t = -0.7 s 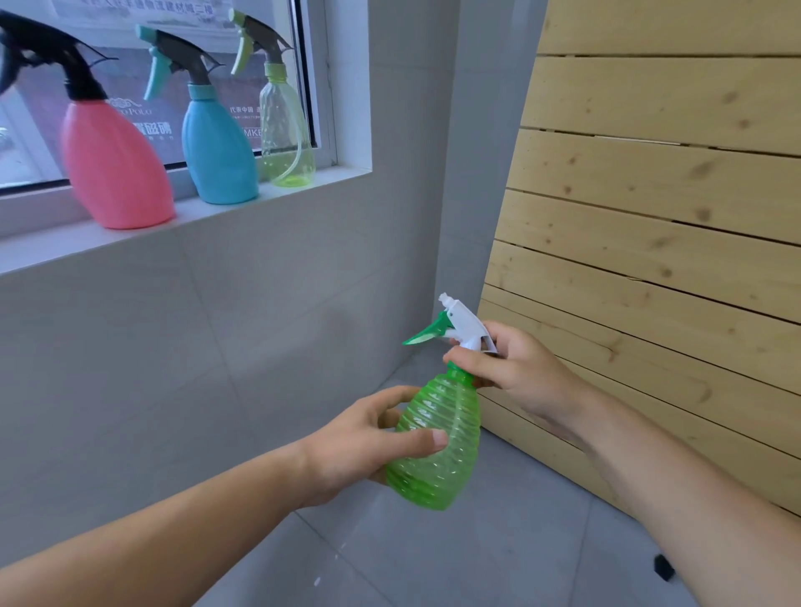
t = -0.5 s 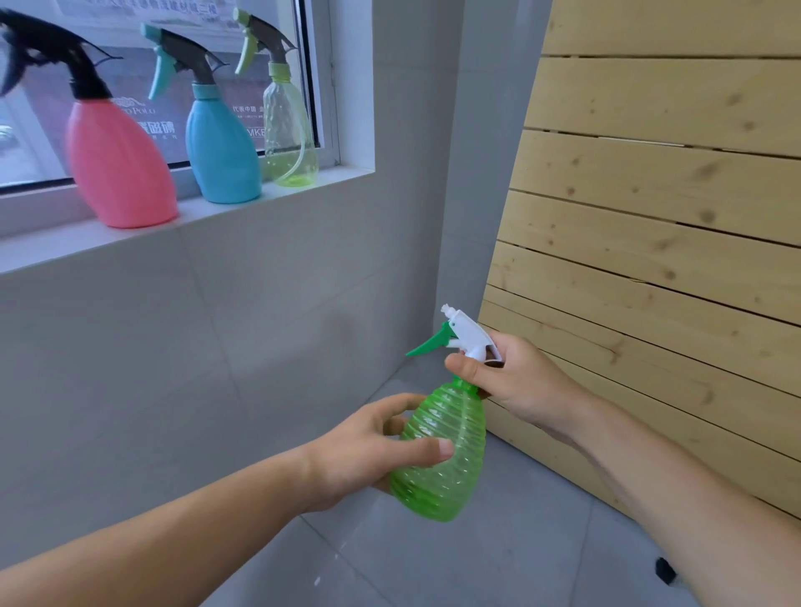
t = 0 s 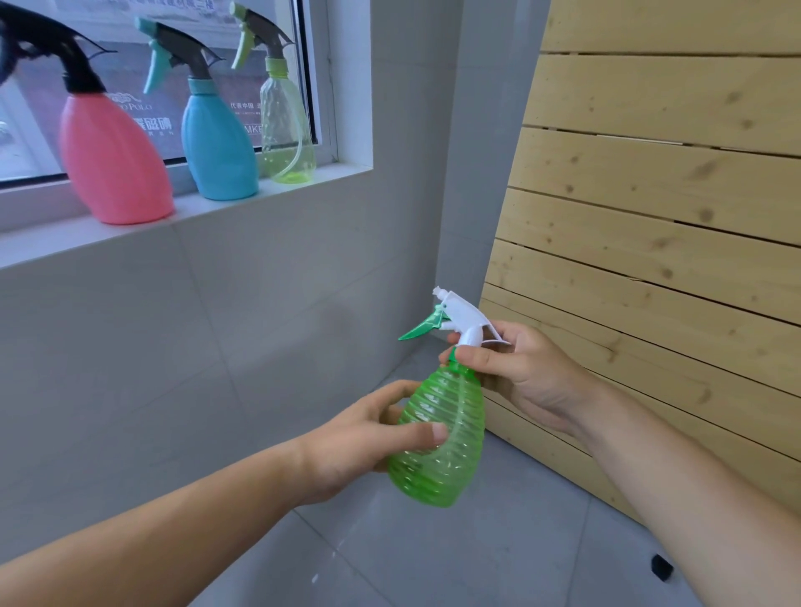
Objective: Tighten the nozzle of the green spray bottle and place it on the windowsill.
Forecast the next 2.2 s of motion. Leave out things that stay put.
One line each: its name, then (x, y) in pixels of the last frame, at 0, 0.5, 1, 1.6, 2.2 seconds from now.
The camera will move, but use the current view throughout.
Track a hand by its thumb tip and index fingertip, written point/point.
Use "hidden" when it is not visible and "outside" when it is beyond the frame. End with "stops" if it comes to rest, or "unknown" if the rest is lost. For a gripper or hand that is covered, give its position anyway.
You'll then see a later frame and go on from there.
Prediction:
green ribbed spray bottle with white nozzle: (444, 415) (435, 392) (414, 387) (133, 258) outside
left hand: (449, 434)/(448, 402) (443, 397)/(460, 401) (424, 391)/(431, 385) (96, 263)/(143, 250) outside
right hand: (457, 353)/(447, 341) (456, 317)/(430, 318) (439, 316)/(418, 322) (128, 264)/(168, 216) outside

